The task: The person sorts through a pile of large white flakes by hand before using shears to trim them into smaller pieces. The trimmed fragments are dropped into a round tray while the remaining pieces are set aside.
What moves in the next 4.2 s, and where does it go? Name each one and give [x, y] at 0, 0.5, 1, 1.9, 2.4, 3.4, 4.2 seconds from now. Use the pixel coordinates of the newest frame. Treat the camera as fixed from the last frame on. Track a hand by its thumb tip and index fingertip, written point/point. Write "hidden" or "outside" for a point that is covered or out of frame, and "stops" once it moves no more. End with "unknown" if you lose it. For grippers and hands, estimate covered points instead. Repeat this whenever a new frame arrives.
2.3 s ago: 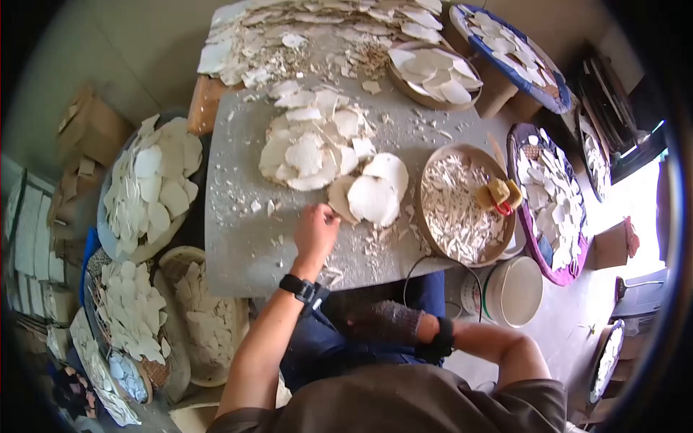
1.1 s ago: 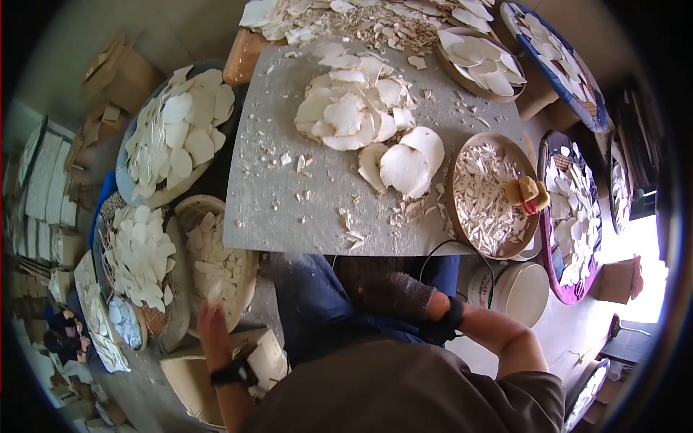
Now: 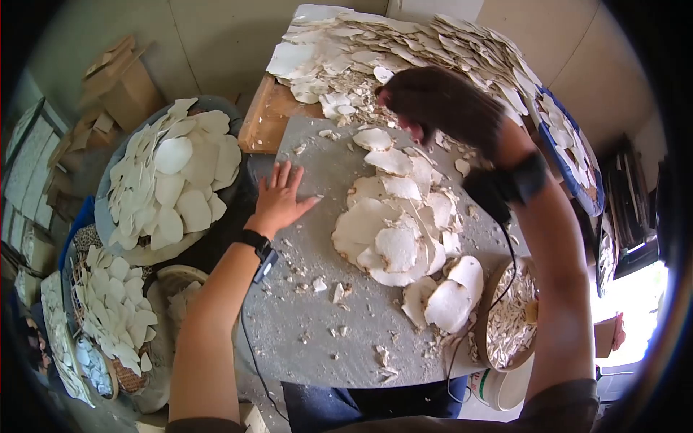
ragged round white flake: [338, 105] [306, 92] [360, 121] [343, 188] stops
broad squarish white flake: [291, 60] [291, 60] [291, 60] [291, 60] [287, 59] [346, 112] hidden
right hand: [389, 96]/[388, 107] [313, 110]/[330, 101] [378, 112]/[368, 103] [316, 94]/[316, 92] [297, 87]/[298, 66] [375, 126]/[355, 111] [302, 93]/[301, 85]

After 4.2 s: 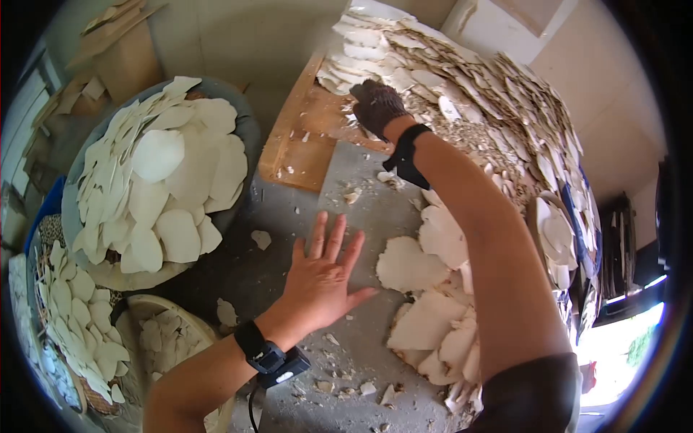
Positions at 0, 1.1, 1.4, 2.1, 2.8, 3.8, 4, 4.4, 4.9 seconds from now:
brown-edged oval white flake: hidden hidden hidden hidden hidden hidden hidden [359, 64] [366, 111]
right hand: [359, 109]/[358, 98] [324, 89]/[314, 77] [343, 80]/[344, 69] [352, 83]/[358, 82] [512, 389]/[500, 358] [376, 82]/[373, 64] [355, 73]/[353, 65] [350, 70]/[350, 68] [384, 122]/[382, 119]

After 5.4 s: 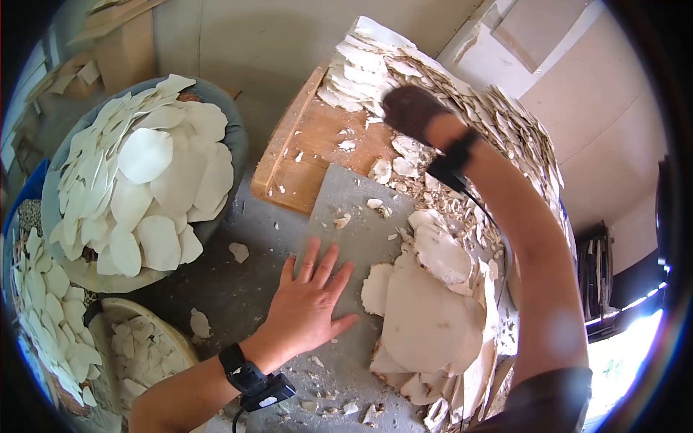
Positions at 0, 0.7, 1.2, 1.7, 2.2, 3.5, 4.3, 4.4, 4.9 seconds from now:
large wide white flake: hidden hidden [360, 95] [367, 82] [385, 139] [448, 385] stops
small jagged white flake: hidden hidden hidden hidden hidden [425, 198] [358, 266] [359, 275] [359, 275]
right hand: [389, 114]/[389, 107] [346, 87]/[350, 84] [377, 136]/[370, 130] [350, 102]/[348, 93] [404, 162]/[393, 148] [422, 183]/[424, 162] [390, 189]/[373, 162] [405, 201]/[390, 176] [436, 270]/[423, 246]

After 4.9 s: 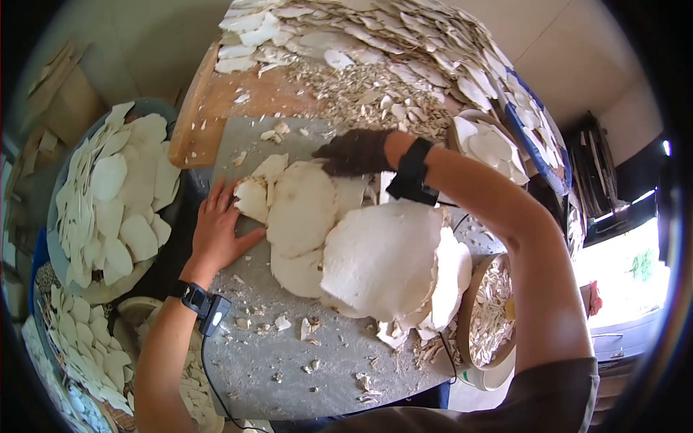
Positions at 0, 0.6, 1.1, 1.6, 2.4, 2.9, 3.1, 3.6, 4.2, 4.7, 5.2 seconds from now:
broad squarish white flake: [452, 271] [452, 271] [482, 349] [465, 381] [472, 369] hidden hidden hidden hidden hidden hidden
left hand: [256, 232]/[246, 192] [255, 230]/[246, 194] [242, 234]/[231, 201] [421, 410]/[430, 390] [433, 390]/[431, 379] [450, 329]/[404, 284] [435, 407]/[437, 387] outside outside outside outside
right hand: [327, 172]/[317, 156] [483, 177]/[455, 174] [582, 411]/[580, 404] [625, 358]/[612, 354] unknown

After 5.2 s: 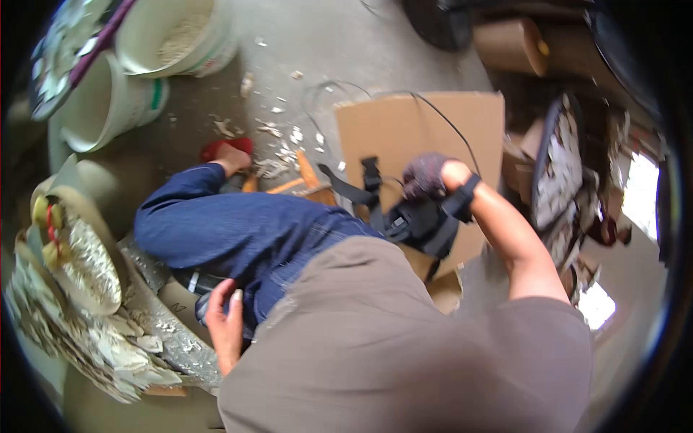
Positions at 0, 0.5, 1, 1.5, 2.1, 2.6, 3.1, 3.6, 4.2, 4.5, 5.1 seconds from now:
red shears with yellow padded handles: [50, 227] [50, 227] [50, 227] [50, 227] [50, 227] [50, 227] [50, 227] [59, 233] [70, 247] [220, 366] [242, 356]
left hand: [238, 295]/[232, 282] [236, 317]/[223, 306] [241, 335]/[229, 327] unknown
right hand: [411, 195]/[412, 187] [140, 249]/[142, 241] [164, 363]/[162, 363] unknown

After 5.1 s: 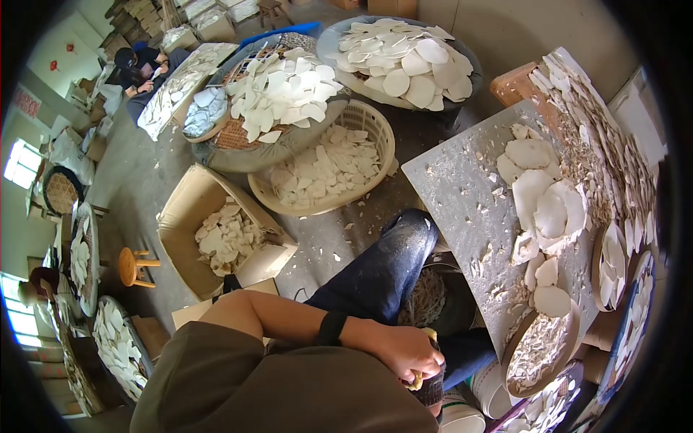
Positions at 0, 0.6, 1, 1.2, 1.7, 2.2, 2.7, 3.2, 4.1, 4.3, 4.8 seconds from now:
red shears with yellow padded handles: [422, 363] [468, 346] [473, 343] [470, 347] [476, 352] [476, 347] [466, 357] [477, 358] [441, 379] [436, 376] [439, 382]
left hand: [410, 381]/[419, 371] [456, 328]/[471, 295] [450, 346]/[470, 310] [449, 340]/[469, 324] [449, 366]/[481, 311] [445, 345]/[470, 321] [435, 355]/[455, 333] [437, 358]/[457, 334] [522, 326]/[532, 315] [531, 313]/[556, 302] [545, 285]/[555, 281]
right hand: [402, 358]/[412, 342] [465, 338]/[461, 326] [449, 344]/[449, 335] [466, 334]/[465, 325] [469, 327]/[467, 317] [468, 324]/[467, 314] [444, 331]/[441, 323] [449, 339]/[445, 329] [452, 386]/[455, 374] [447, 379]/[448, 370] [450, 387]/[449, 377]

